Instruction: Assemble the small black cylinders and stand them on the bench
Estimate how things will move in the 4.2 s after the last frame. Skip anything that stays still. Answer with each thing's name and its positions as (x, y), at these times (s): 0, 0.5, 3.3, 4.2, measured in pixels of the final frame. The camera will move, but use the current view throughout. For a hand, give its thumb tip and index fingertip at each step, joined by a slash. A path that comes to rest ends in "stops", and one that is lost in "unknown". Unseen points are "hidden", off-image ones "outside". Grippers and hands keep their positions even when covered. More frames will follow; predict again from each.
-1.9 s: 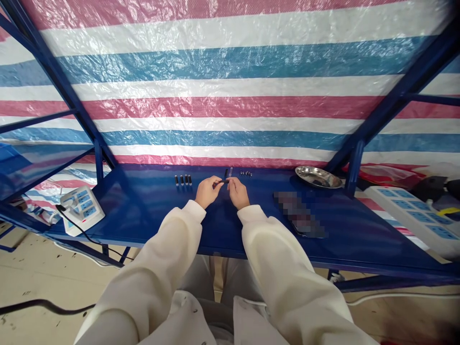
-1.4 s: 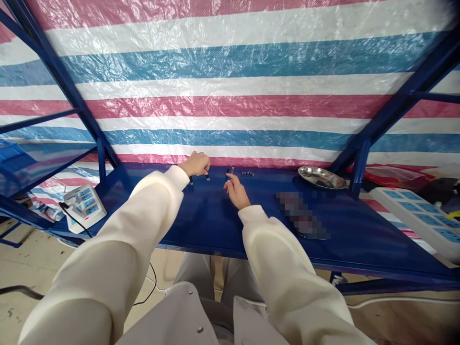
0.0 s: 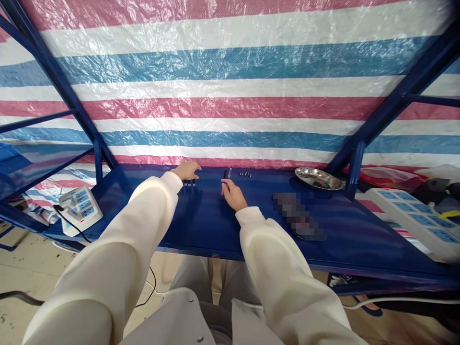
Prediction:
small black cylinder: (226, 173) (226, 173) (223, 183) (210, 177)
left hand: (198, 178)/(201, 171) (224, 184)/(227, 169) (220, 186)/(218, 185) (213, 174)/(213, 176)
right hand: (223, 185)/(219, 181) (235, 188)/(232, 183) (234, 172)/(229, 181) (218, 193)/(214, 181)

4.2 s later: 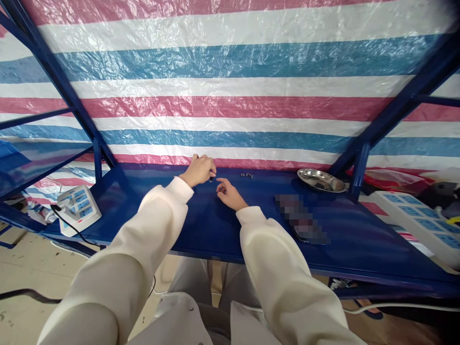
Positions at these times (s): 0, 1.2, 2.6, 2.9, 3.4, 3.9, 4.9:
small black cylinder: (211, 177) (200, 180) (199, 180) (199, 180) (199, 180) (199, 179) (222, 187)
left hand: (214, 174)/(214, 176) (201, 180)/(200, 177) (221, 200)/(224, 194) (221, 200)/(224, 194) (212, 188)/(214, 176) (205, 186)/(199, 172) (221, 187)/(219, 185)
right hand: (219, 193)/(215, 181) (220, 193)/(214, 192) (225, 195)/(223, 188) (224, 195)/(223, 188) (224, 195)/(223, 188) (224, 195)/(223, 188) (228, 180)/(226, 182)

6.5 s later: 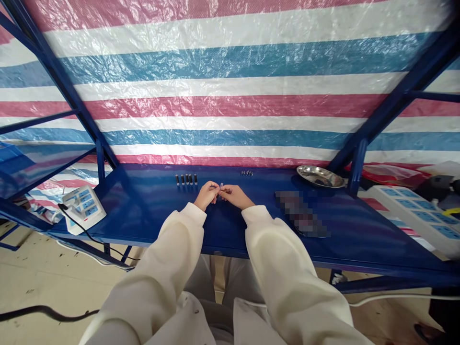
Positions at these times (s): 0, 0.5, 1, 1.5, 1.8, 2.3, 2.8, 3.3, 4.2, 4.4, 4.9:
small black cylinder: (195, 179) (195, 179) (195, 179) (195, 179) (195, 179) (195, 178) (201, 179) (210, 183) (221, 181) stops
small black cylinder: (221, 189) (227, 177) (228, 171) stops
left hand: (219, 188)/(219, 188) (217, 185)/(218, 187) (224, 190)/(225, 192) (224, 191)/(225, 193) (221, 190)/(223, 191) (208, 184)/(195, 168) (207, 184)/(193, 171) (211, 178)/(210, 180) (220, 182)/(218, 181) (219, 182)/(218, 182) (215, 179)/(214, 191)
right hand: (218, 192)/(217, 195) (226, 180)/(227, 183) (229, 174)/(229, 174) (233, 176)/(231, 176) (233, 177)/(231, 176) (242, 171)/(245, 166) (231, 179)/(229, 176) (229, 181)/(226, 180) (230, 176)/(231, 188) (229, 176)/(230, 188) (226, 177)/(229, 189)

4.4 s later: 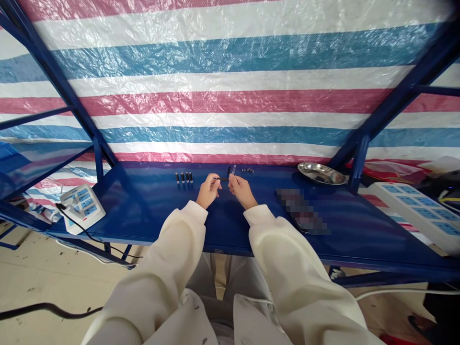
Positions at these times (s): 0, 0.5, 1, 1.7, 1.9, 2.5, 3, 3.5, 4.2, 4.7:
small black cylinder: (222, 179) (221, 182) (222, 179) (221, 180) (220, 179) (217, 178) (226, 174) (220, 181) (232, 172) (229, 172)
left hand: (220, 180)/(219, 180) (215, 177)/(214, 189) (220, 181)/(219, 179) (215, 175)/(216, 190) (213, 174)/(214, 188) (206, 172)/(209, 186) (208, 173)/(207, 187) (218, 178)/(212, 191) (210, 176)/(211, 190) (214, 177)/(214, 191)
right hand: (230, 174)/(231, 186) (227, 175)/(229, 187) (231, 172)/(233, 186) (229, 174)/(232, 187) (229, 173)/(231, 184) (222, 181)/(222, 177) (224, 180)/(225, 180) (217, 187)/(218, 187) (231, 176)/(233, 177) (229, 175)/(230, 176)

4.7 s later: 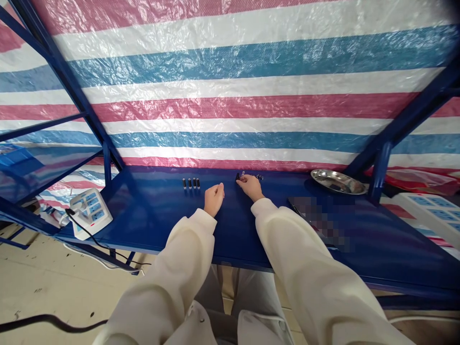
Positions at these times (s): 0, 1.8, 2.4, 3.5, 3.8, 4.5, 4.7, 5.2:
small black cylinder: (198, 183) hidden (231, 189) (230, 184) (230, 184) (228, 188) (230, 185) (231, 187)
right hand: (238, 181)/(239, 182) (233, 190)/(230, 189) (238, 181)/(237, 189) (239, 181)/(237, 183) (238, 182)/(236, 185) (235, 183)/(233, 186) (244, 178)/(236, 181) (238, 181)/(238, 183)

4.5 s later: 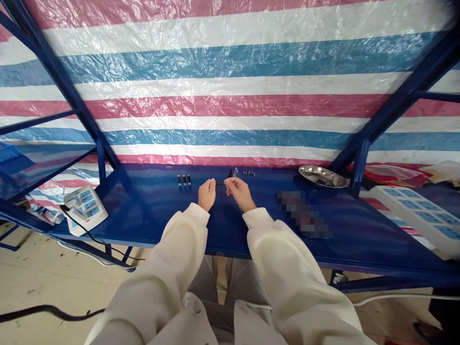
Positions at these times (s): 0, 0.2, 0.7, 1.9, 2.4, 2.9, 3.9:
small black cylinder: (220, 183) (222, 180) (224, 182) (219, 183) (220, 183) (220, 188) (230, 177)
left hand: (215, 179)/(214, 190) (220, 181)/(219, 182) (221, 183)/(222, 183) (218, 178)/(217, 183) (222, 181)/(219, 186) (218, 185)/(217, 185) (221, 187)/(223, 187)
right hand: (227, 179)/(226, 182) (235, 173)/(229, 177) (230, 177)/(230, 179) (222, 184)/(220, 183) (219, 187)/(219, 186) (220, 190)/(222, 191) (231, 182)/(231, 183)

